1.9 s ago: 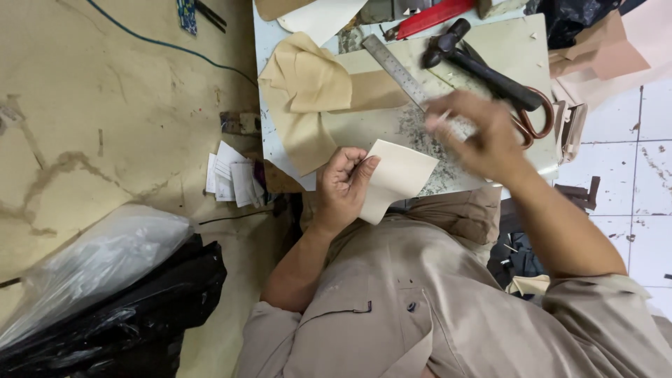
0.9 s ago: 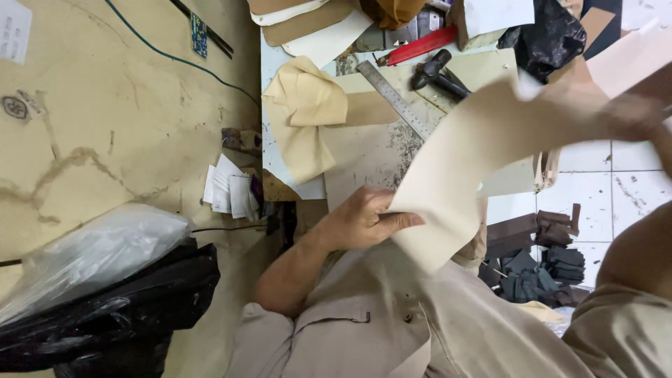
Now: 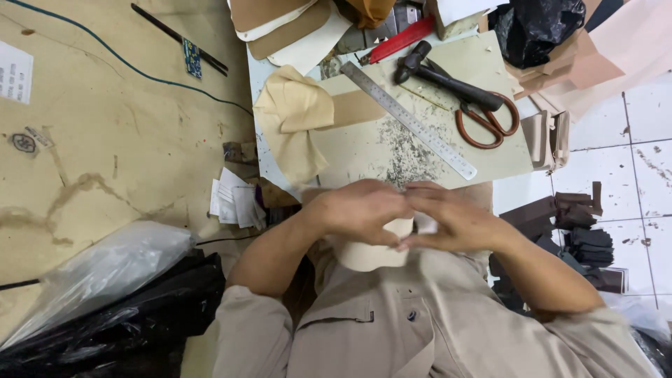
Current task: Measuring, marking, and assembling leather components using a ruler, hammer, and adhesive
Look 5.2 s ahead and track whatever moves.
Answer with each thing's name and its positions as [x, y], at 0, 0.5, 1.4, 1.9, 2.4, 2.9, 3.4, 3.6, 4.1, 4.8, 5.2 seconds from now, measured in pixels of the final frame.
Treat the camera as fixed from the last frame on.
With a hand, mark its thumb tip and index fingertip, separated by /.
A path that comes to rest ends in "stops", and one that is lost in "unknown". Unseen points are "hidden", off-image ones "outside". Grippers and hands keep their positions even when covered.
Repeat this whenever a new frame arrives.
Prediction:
cream leather strip: [376, 244] [374, 209] [401, 168] [398, 164] [402, 163] [406, 166] [407, 167] [406, 168] [407, 168] [412, 170] [413, 170]
left hand: [396, 239]/[401, 227] [390, 208]/[399, 184] [386, 166]/[384, 135] [384, 163]/[382, 139] [389, 158]/[388, 148] [390, 161]/[388, 152] [394, 164]/[393, 157] [393, 164]/[393, 156] [393, 165]/[395, 159] stops
right hand: [405, 249]/[391, 207] [390, 212]/[391, 205] [398, 165]/[394, 142] [395, 160]/[387, 141] [394, 159]/[390, 148] [404, 162]/[397, 156] [406, 166]/[399, 157] [404, 168]/[397, 159] [409, 166]/[403, 157] [408, 169]/[401, 164] [415, 171]/[410, 164]

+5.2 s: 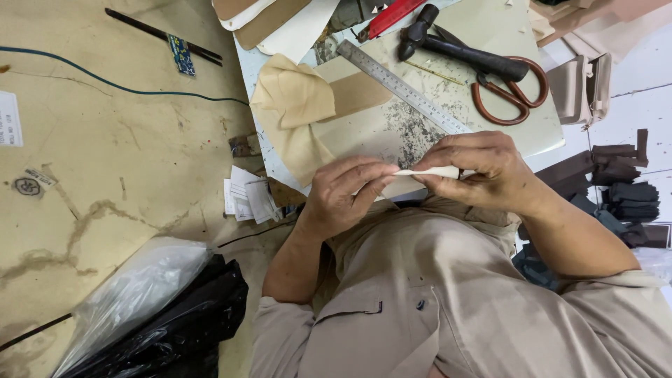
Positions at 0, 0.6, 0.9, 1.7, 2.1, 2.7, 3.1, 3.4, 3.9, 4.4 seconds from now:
cream leather strip: [416, 176] [419, 177] [420, 176] [421, 179] [420, 180] [420, 181] [422, 182] [420, 183] [405, 183] [374, 213]
left hand: [393, 176]/[398, 169] [400, 176]/[404, 171] [398, 178]/[402, 172] [404, 179]/[409, 174] [408, 181]/[412, 173] [408, 183]/[414, 175] [409, 185]/[414, 177] [412, 186]/[416, 180] [389, 182]/[392, 175] [342, 194]/[341, 200]
right hand: [419, 176]/[413, 170] [418, 178]/[411, 170] [425, 178]/[416, 171] [420, 182]/[411, 176] [425, 182]/[413, 175] [424, 182]/[415, 176] [429, 183]/[420, 176] [431, 182]/[422, 179] [426, 177]/[417, 173] [400, 196]/[401, 198]

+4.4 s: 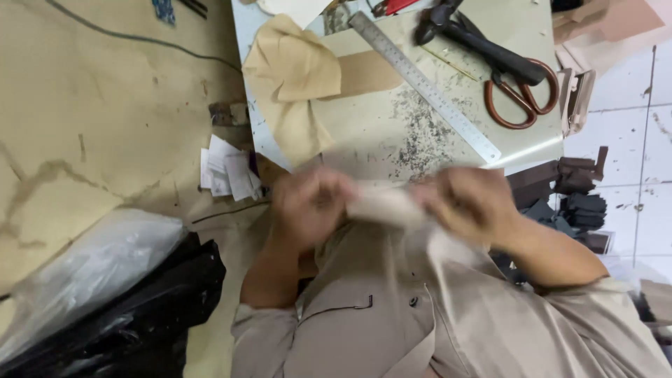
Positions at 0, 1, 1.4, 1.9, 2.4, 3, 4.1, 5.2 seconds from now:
cream leather strip: [384, 206] [379, 149] [378, 151] [374, 150] [374, 152] [376, 153] [380, 152] [381, 150]
black-handled hammer: [478, 44] [453, 60] [415, 118] [395, 120] [361, 130] [371, 128] [407, 118] [387, 9]
left hand: [352, 182]/[350, 189] [393, 166]/[400, 135] [391, 164]/[399, 136] [388, 162]/[394, 143] [393, 162]/[394, 152] [395, 162]/[396, 149] [394, 158]/[400, 141] [392, 163]/[398, 142]
right hand: [414, 191]/[415, 193] [450, 80]/[457, 67] [432, 139]/[418, 111] [415, 141]/[399, 113] [381, 143]/[364, 118] [389, 146]/[375, 118] [425, 142]/[405, 107] [402, 27]/[392, 6]

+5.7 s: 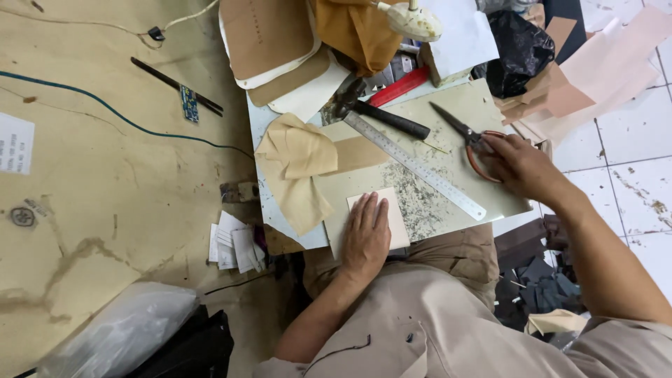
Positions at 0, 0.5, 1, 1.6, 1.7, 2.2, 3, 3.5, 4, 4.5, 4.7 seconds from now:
cream leather strip: [378, 218] [375, 218] [378, 226] [372, 237] [346, 244] [237, 286] [311, 226] [440, 191] [393, 216] [379, 223] [379, 223]
steel ruler: [415, 166] [415, 166] [415, 166] [415, 166] [415, 166] [405, 155] [367, 146] [367, 146] [367, 146] [363, 142] [357, 140]
red-handled scissors: [475, 141] [398, 78] [404, 74] stops
left hand: [386, 222]/[385, 201] [385, 219]/[381, 201] [382, 218]/[366, 194] [363, 245]/[362, 262] [338, 254]/[341, 264] [239, 310]/[237, 305] [280, 241]/[281, 232] [315, 256]/[317, 237] [344, 256]/[345, 237] [345, 176]/[334, 157] [333, 164]/[326, 156]
right hand: [490, 160]/[484, 135] [402, 98]/[408, 74] [372, 207]/[367, 192] [382, 216]/[376, 216] [408, 197]/[408, 182] [440, 189]/[445, 179] [383, 168]/[369, 130] [551, 167]/[509, 159] [541, 174]/[507, 155] [437, 157]/[435, 153] [419, 153]/[418, 148]

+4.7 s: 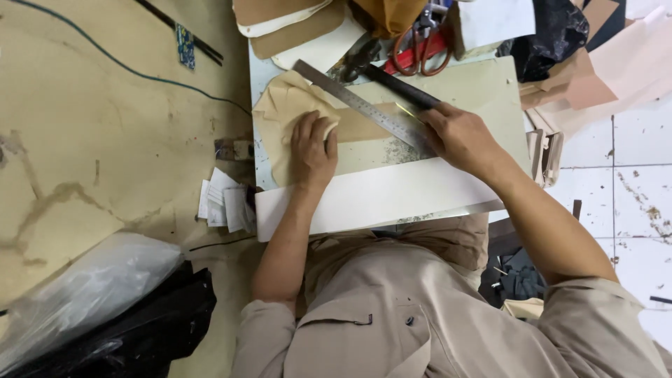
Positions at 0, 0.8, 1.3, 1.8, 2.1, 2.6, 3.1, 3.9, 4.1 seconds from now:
steel ruler: [363, 107] [350, 98] [353, 88] [356, 93] [356, 93] [356, 93] [356, 93] hidden hidden
pale yellow cloth: [292, 121] [257, 115] [249, 108] [256, 129] [261, 128] [281, 140] [311, 119] [327, 77] [352, 90]
brown cardboard template: [361, 123] [361, 123] [361, 123] [351, 113] [350, 113] [339, 72] [319, 21] stops
left hand: [335, 130]/[328, 121] [204, 91]/[207, 83] [193, 62]/[190, 52] [197, 94]/[199, 84] [216, 82]/[221, 77] [266, 130]/[267, 124] [312, 163]/[278, 114] [280, 55]/[270, 22] [305, 144]/[288, 105]
right hand: [428, 129]/[427, 123] [363, 124]/[372, 112] [373, 104]/[364, 91] [358, 135]/[357, 121] [358, 123]/[356, 113] [346, 81]/[349, 79] [325, 95]/[324, 102] [375, 70]/[364, 64] [464, 129]/[456, 106]

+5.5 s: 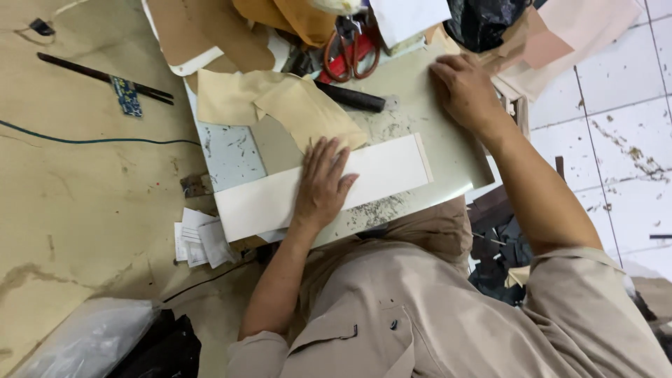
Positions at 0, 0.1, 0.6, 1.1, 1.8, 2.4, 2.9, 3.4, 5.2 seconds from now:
left hand: [355, 175]/[347, 147] [355, 176]/[346, 150] [354, 175]/[346, 150] [372, 179]/[369, 156] [396, 178]/[390, 154] [399, 182]/[393, 153] [397, 161]/[391, 135] [369, 57]/[345, 42] [366, 54]/[348, 36]
right hand: [448, 83]/[431, 64] [455, 97]/[436, 77] [457, 37]/[459, 15] [431, 81]/[470, 44] [430, 70]/[456, 33] [417, 51]/outside [371, 38]/outside [372, 29]/outside unknown

